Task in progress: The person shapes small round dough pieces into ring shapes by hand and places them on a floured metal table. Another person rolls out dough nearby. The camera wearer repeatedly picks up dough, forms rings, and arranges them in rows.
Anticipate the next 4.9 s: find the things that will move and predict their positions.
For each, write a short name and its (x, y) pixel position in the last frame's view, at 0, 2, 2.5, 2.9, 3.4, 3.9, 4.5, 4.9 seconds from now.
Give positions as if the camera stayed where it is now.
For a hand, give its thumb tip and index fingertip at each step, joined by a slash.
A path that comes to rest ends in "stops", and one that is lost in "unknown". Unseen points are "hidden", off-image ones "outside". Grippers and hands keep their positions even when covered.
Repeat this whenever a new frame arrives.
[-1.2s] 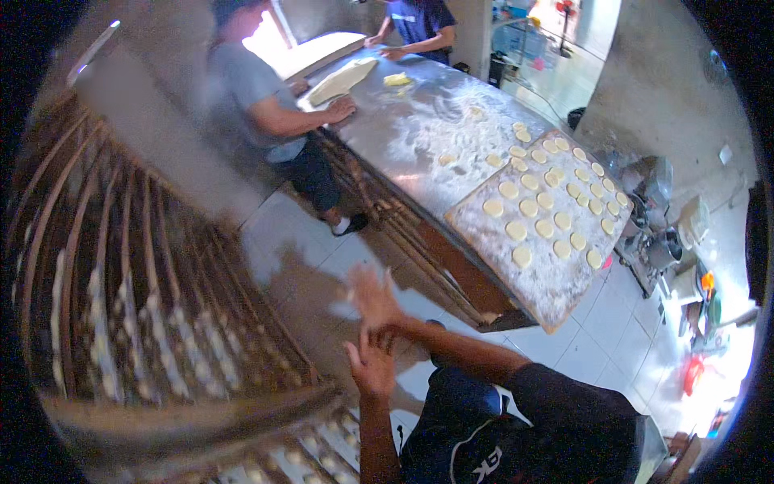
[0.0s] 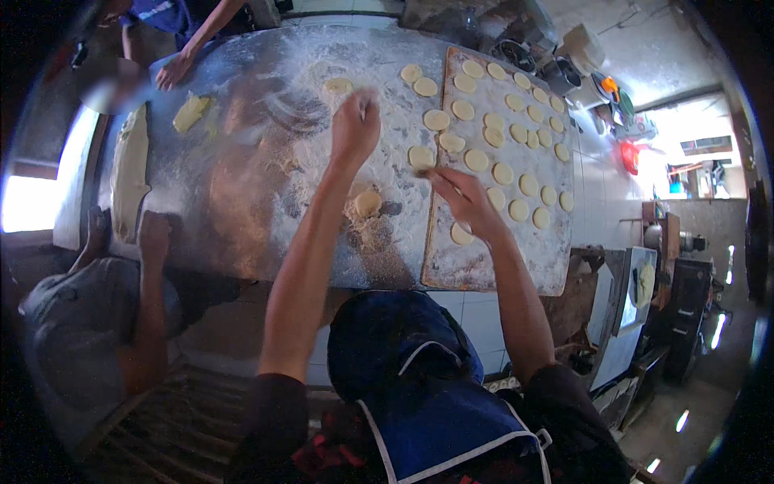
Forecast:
round dough piece: (422, 172) (467, 191) (465, 200) (456, 208) (447, 216) stops
round dough piece: (462, 232) (462, 232) (462, 232) (462, 232) (462, 232) (482, 195) (395, 154) (397, 170)
left hand: (375, 105)/(374, 109) (444, 173)/(445, 168) (440, 178)/(451, 189) (450, 201)/(446, 208) (421, 193)/(415, 191) (426, 207)/(420, 198) (383, 161)/(382, 157) (398, 165)/(392, 149)
right hand: (437, 188)/(430, 178) (478, 170)/(459, 180) (469, 185)/(454, 203) (465, 217)/(452, 222) (464, 221)/(477, 200) (482, 197)/(487, 190) (400, 157)/(406, 146) (406, 179)/(410, 153)

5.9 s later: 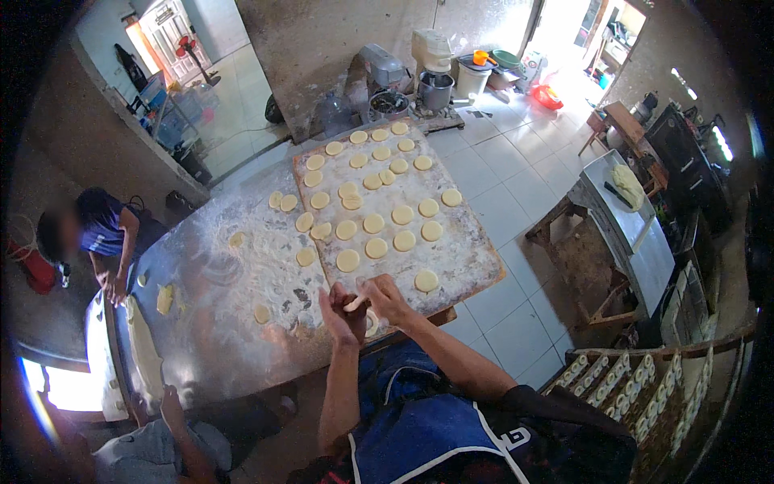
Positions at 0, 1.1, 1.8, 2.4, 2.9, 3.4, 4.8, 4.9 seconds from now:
round dough piece: (427, 281) hidden (306, 289) (295, 301) (322, 298) (360, 298) (395, 309) (395, 309)
left hand: (335, 287)/(348, 297) (336, 292)/(329, 286) (277, 323)/(274, 321) (294, 303)/(291, 294) (302, 295)/(305, 292) (336, 291)/(355, 293) (380, 304)/(371, 297) (356, 310)/(348, 305)
right hand: (355, 283)/(361, 304) (403, 289)/(406, 263) (315, 289)/(315, 281) (298, 307)/(299, 285) (326, 273)/(325, 301) (365, 285)/(364, 304) (377, 252)/(375, 239) (381, 251)/(381, 240)

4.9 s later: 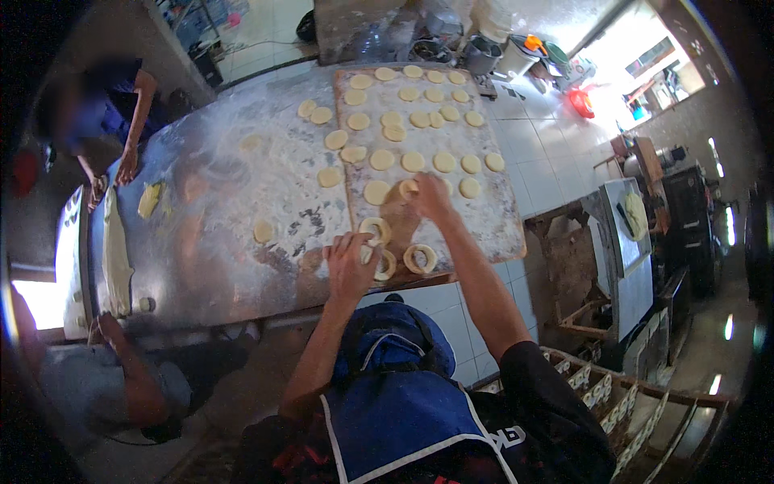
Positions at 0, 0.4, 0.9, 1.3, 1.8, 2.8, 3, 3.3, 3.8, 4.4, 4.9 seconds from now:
round dough piece: (409, 189) (299, 211) (301, 214) (326, 219) (384, 224) (417, 221) (409, 223) stops
round dough piece: (444, 188) (444, 188) (444, 188) (444, 188) (444, 188) (444, 188) (444, 188) (436, 188) (300, 206) (297, 212) (350, 223)
left hand: (376, 250)/(368, 242) (278, 251)/(272, 247) (303, 220)/(300, 210) (329, 219)/(319, 204) (359, 207)/(369, 213) (396, 208)/(391, 210) (388, 206)/(381, 201) (401, 222)/(392, 211) (289, 248)/(284, 243) (292, 215)/(299, 209) (345, 231)/(336, 204)
right hand: (410, 193)/(413, 182) (309, 210)/(315, 200) (307, 217)/(313, 192) (341, 198)/(338, 209) (389, 196)/(386, 228) (417, 224)/(420, 218) (430, 220)/(438, 200) (437, 194)/(435, 178) (309, 205)/(311, 192) (303, 219)/(315, 197) (361, 193)/(352, 198)

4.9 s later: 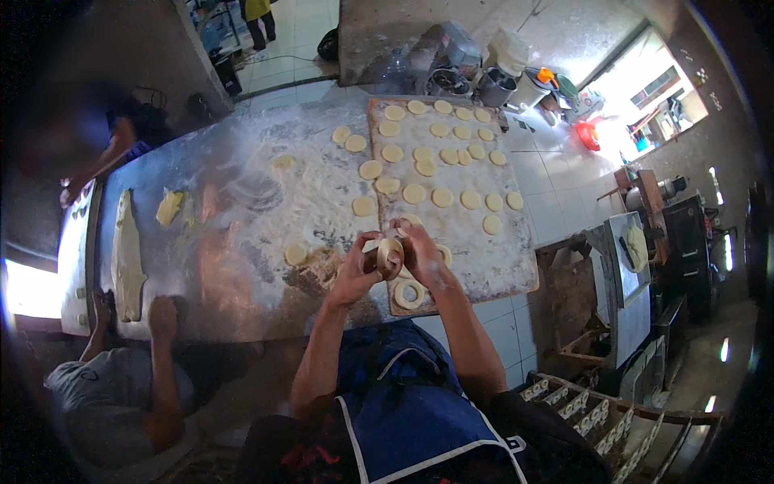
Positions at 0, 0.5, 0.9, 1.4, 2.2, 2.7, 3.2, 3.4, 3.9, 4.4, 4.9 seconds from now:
round dough piece: (389, 255) (434, 255) (457, 273) (480, 294) (478, 285) stops
round dough piece: (492, 224) (492, 224) (492, 224) (492, 224) (485, 223) (324, 234) (334, 245) (353, 248) (401, 247) (449, 255) (475, 266)
left hand: (384, 263)/(376, 236) (415, 242)/(423, 245) (450, 255)/(448, 261) (465, 275)/(460, 260) (449, 278)/(444, 270) (305, 279)/(300, 273) (329, 245)/(325, 238) (348, 254)/(339, 236) (385, 233)/(392, 235) (436, 241)/(435, 247) (464, 244)/(459, 250)
right hand: (401, 227)/(390, 230) (447, 230)/(430, 252) (459, 256)/(456, 274) (496, 277)/(481, 290) (485, 227)/(492, 219) (330, 233)/(337, 223) (338, 254)/(346, 228) (356, 242)/(355, 232) (412, 222)/(408, 248) (453, 238)/(449, 262) (489, 252)/(476, 261)

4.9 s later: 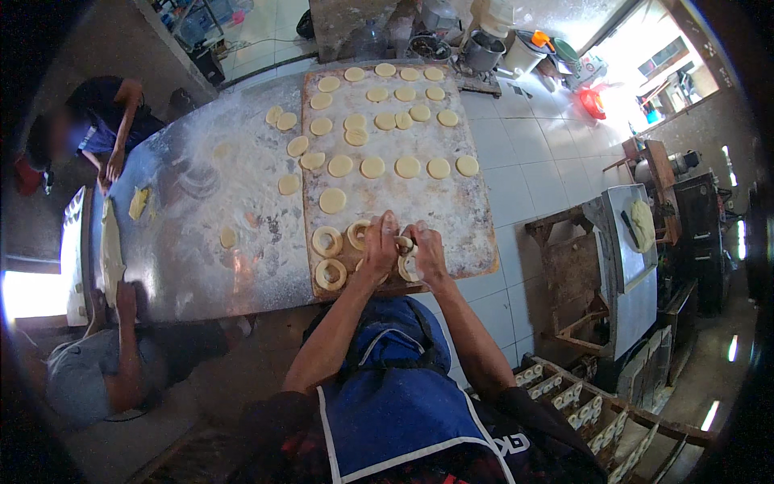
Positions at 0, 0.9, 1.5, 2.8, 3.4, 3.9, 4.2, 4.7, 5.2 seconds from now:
round dough piece: (404, 243) (409, 225) stops
round dough piece: (408, 167) (401, 172) (247, 218) (400, 245) (457, 257) stops
round dough piece: (439, 168) (439, 168) (439, 168) (439, 168) (439, 168) (434, 164) (439, 166) (360, 185) (270, 212)
round dough piece: (333, 200) (333, 200) (333, 200) (333, 200) (333, 200) (333, 200) (286, 204) (220, 214) (223, 211)
left hand: (390, 218)/(391, 225) (290, 245)/(285, 242) (248, 225)/(244, 217) (383, 221)/(391, 233) (449, 236)/(442, 234) (370, 209)/(363, 195) (348, 199)/(341, 190) (227, 212)/(222, 200) (263, 212)/(263, 202)
right hand: (411, 227)/(403, 237) (399, 172)/(407, 164) (267, 219)/(269, 202) (423, 224)/(404, 243) (461, 263)/(476, 251) (432, 178)/(438, 162) (433, 172)/(438, 168) (270, 193)/(272, 188) (270, 220)/(282, 199)

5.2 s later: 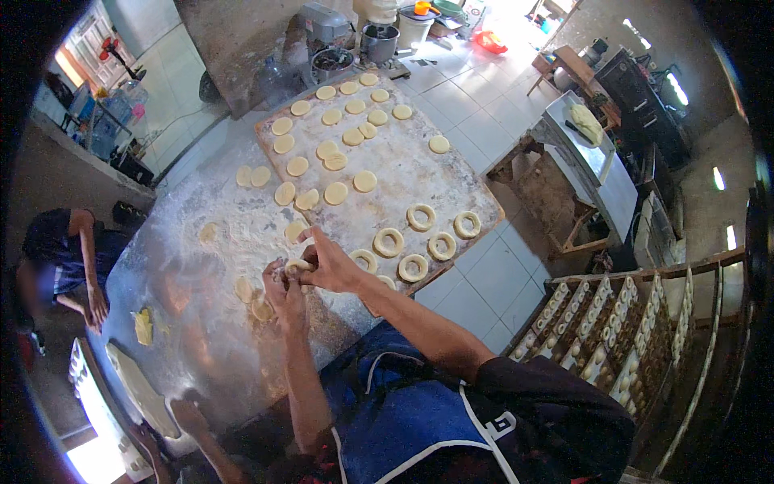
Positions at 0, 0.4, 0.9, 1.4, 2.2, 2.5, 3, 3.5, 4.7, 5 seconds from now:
round dough piece: (298, 265) (324, 249) (394, 214) (448, 189) stops
round dough piece: (439, 144) (439, 144) (439, 144) (439, 144) (419, 158) (276, 266) (273, 286) (311, 265) (490, 201) (490, 201)
left hand: (289, 269)/(281, 261) (322, 254)/(311, 240) (376, 211)/(389, 219) (423, 181)/(419, 187) (312, 291)/(303, 287) (260, 329)/(259, 329) (274, 290)/(270, 285) (312, 274)/(299, 250) (451, 199)/(444, 184) (330, 283)/(317, 278)
right hand: (301, 273)/(303, 247) (330, 232)/(342, 250) (403, 205)/(409, 228) (453, 199)/(455, 187) (413, 163)/(414, 156) (283, 259)/(279, 248) (277, 286)/(276, 258) (322, 255)/(324, 246) (495, 216)/(503, 202) (492, 207)/(500, 195)

